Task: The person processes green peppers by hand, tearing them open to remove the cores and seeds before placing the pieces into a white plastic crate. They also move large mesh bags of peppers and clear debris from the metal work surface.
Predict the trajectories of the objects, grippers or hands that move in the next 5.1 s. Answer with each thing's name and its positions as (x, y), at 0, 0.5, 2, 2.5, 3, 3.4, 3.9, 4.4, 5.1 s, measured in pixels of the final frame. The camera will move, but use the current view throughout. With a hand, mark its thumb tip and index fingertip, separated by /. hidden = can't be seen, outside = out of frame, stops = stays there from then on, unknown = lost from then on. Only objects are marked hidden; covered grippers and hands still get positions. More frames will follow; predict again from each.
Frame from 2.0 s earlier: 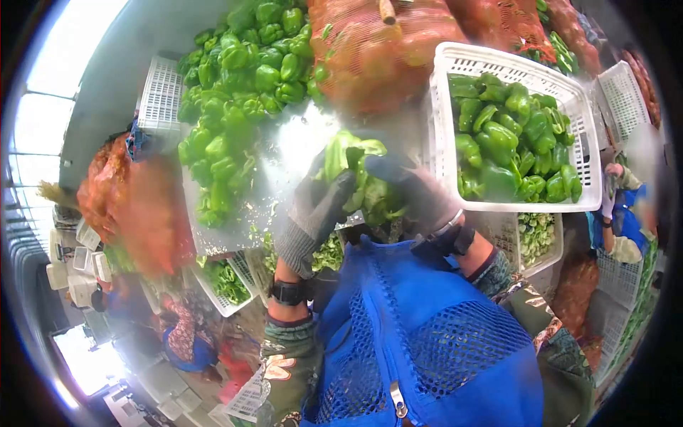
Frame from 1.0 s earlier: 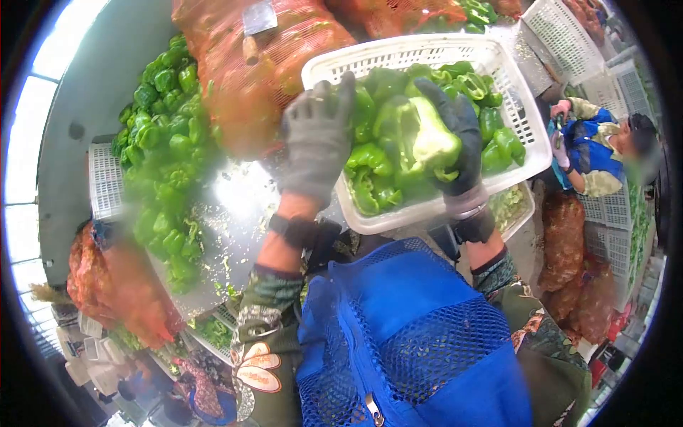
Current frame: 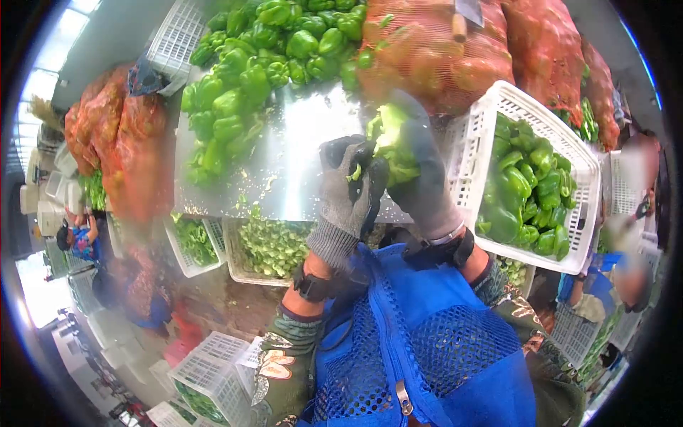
green bell pepper: (393, 144) (329, 152) (353, 155) (485, 149) (538, 171) hidden hidden hidden hidden
green bell pepper: hidden hidden hidden hidden hidden (226, 115) (282, 111) (293, 109) (386, 54)
left hand: (376, 162)/(371, 149) (321, 189)/(313, 160) (337, 148)/(324, 122) (261, 188)/(257, 179) (299, 215)/(289, 212) (257, 129)/(241, 118) (287, 122)/(273, 107) (296, 116)/(279, 100) (338, 37)/(375, 42)
right hand: (396, 138)/(398, 101) (342, 127)/(334, 109) (380, 104)/(321, 108) (471, 168)/(480, 132) (551, 158)/(557, 155) (582, 160)/(583, 162) (309, 99)/(323, 90) (304, 132)/(315, 104) (380, 55)/(390, 47)

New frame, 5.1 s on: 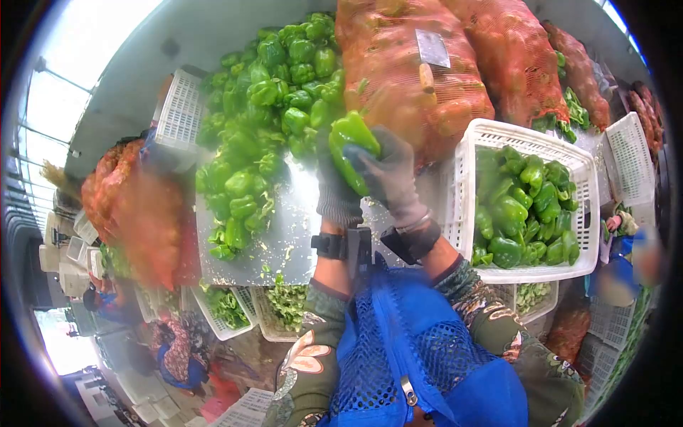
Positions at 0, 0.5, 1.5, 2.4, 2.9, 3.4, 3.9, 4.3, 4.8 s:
green bell pepper: (352, 149) (335, 195) (419, 266) (381, 250) (383, 249) (361, 245) (379, 206) (330, 233) (297, 244)
torn green pepper half: hidden (430, 142) (472, 221) (576, 170) (570, 183) hidden hidden hidden hidden
left hand: (314, 136)/(347, 128) (327, 171)/(326, 153) (426, 285)/(442, 242) (384, 221)/(375, 209) (385, 222)/(378, 213) (343, 224)/(347, 219) (335, 173)/(368, 170) (306, 192)/(330, 199) (308, 221)/(310, 207)
right hand: (347, 154)/(355, 141) (446, 127)/(403, 110) (493, 208)/(484, 191) (566, 166)/(577, 175) (580, 185)/(576, 189) (562, 180)/(574, 176) (429, 178)/(422, 139) (328, 221)/(327, 193) (298, 195)/(292, 188)

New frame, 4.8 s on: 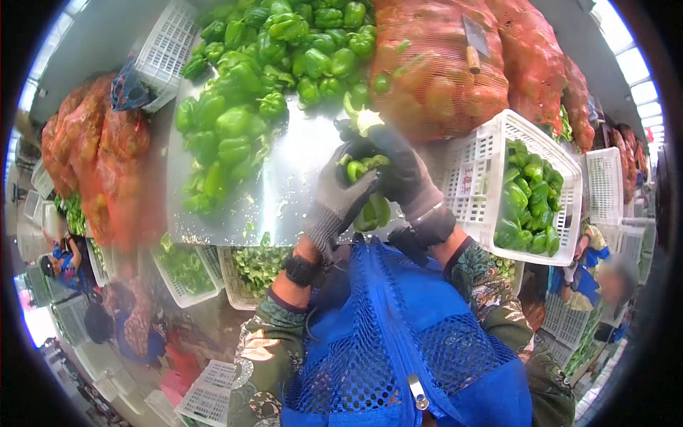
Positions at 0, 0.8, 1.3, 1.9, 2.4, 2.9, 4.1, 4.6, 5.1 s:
green bell pepper: (368, 192) (358, 183) (436, 143) (567, 196) hidden hidden hidden hidden hidden
green bell pepper: hidden hidden hidden hidden (240, 112) (254, 104) (438, 165) (406, 150) (366, 159)
left hand: (374, 167)/(372, 151) (317, 158)/(319, 142) (428, 178)/(422, 159) (302, 283)/(289, 262) (251, 142)/(232, 122) (264, 111)/(253, 105) (420, 194)/(412, 168) (423, 184)/(399, 161) (389, 181)/(332, 148)
right hand: (371, 134)/(357, 125) (383, 156)/(337, 167) (450, 159)/(436, 135) (555, 208)/(558, 198) (570, 150)/(568, 141) (394, 158)/(388, 153) (452, 157)/(421, 138) (424, 150)/(391, 145) (385, 155)/(355, 137)

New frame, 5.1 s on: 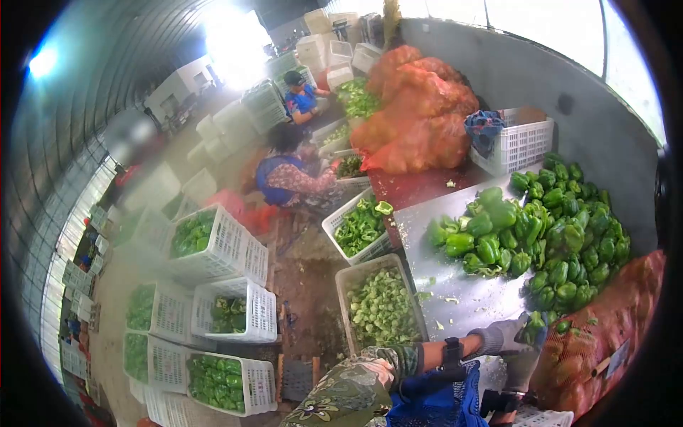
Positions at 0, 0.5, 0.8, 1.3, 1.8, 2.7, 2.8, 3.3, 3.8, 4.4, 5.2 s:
green bell pepper: (533, 327) (520, 340) (511, 345) (506, 341) (533, 333) (533, 364) (531, 371) (534, 373) (535, 407) hidden hidden
left hand: (521, 349)/(528, 308) (519, 347)/(521, 324) (512, 349)/(514, 339) (489, 357)/(488, 343) (429, 300)/(436, 279) (529, 336)/(536, 330) (500, 310)/(508, 304) (533, 360)/(552, 346) (546, 384)/(557, 376) (478, 340)/(476, 333) (495, 260)/(502, 238)
right hand: (539, 334)/(540, 315) (540, 337)/(533, 321) (529, 341)/(526, 323) (511, 335)/(519, 325) (554, 349)/(543, 327) (547, 376)/(547, 346) (548, 378)/(544, 346) (547, 379)/(546, 350) (551, 406)/(553, 388) unknown

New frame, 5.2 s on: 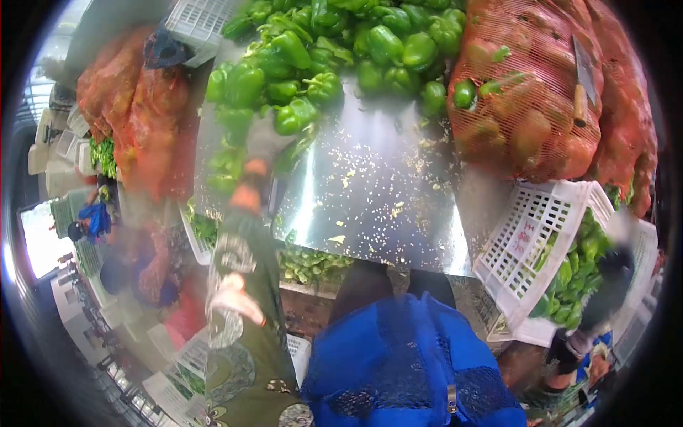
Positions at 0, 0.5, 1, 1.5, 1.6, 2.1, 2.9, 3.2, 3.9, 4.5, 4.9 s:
green bell pepper: (293, 117) (412, 278) (453, 319) (467, 316) (467, 315) (457, 284) (484, 287) (476, 299) (510, 328) (618, 291) hidden
left hand: (292, 137)/(270, 108) (412, 285)/(412, 229) (442, 323)/(480, 270) (443, 308)/(456, 275) (445, 308)/(454, 281) (439, 282)/(474, 241) (449, 253)/(445, 246) (460, 297)/(462, 274) (279, 266)/(281, 250) (293, 266)/(279, 259) (339, 272)/(325, 262)
right hand: (624, 274)/(624, 245) (455, 266)/(399, 237) (483, 290)/(458, 264) (479, 334)/(482, 296) (474, 332)/(476, 297) (451, 286)/(463, 247) (494, 283)/(490, 259) (492, 291)/(478, 264) (538, 326)/(529, 278) (611, 296)/(624, 291) (585, 283)/(598, 279)

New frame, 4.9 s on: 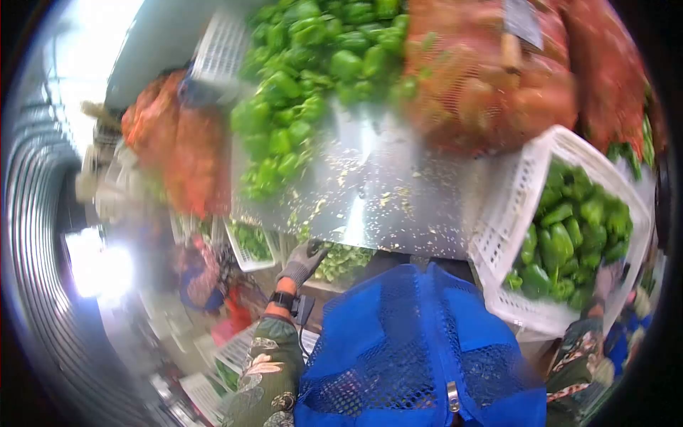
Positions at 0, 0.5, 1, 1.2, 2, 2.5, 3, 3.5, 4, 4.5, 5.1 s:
green bell pepper: hidden (277, 138) (314, 147) (332, 172) (367, 216) (325, 169) (373, 252) (410, 245) (350, 244) (332, 224) (309, 215)
torn green pepper half: hidden hidden hidden hidden hidden (412, 234) (506, 250) (463, 198) hidden hidden hidden
left hand: (325, 250)/(318, 244) (290, 147)/(269, 133) (308, 156)/(309, 139) (339, 192)/(319, 151) (363, 204)/(370, 183) (285, 163)/(322, 144) (365, 245)/(399, 205) (420, 247)/(416, 225) (346, 226)/(352, 215) (309, 213)/(338, 189) (312, 224)/(296, 192)
right hand: (611, 265)/(625, 259) (548, 245)/(577, 209) (346, 178)/(357, 162) (342, 165)/(347, 152) (399, 202)/(366, 195) (455, 217)/(409, 205) (543, 247)/(517, 209) (435, 205)/(462, 155) (562, 203)/(576, 179) (351, 235)/(358, 187) (308, 234)/(303, 191)

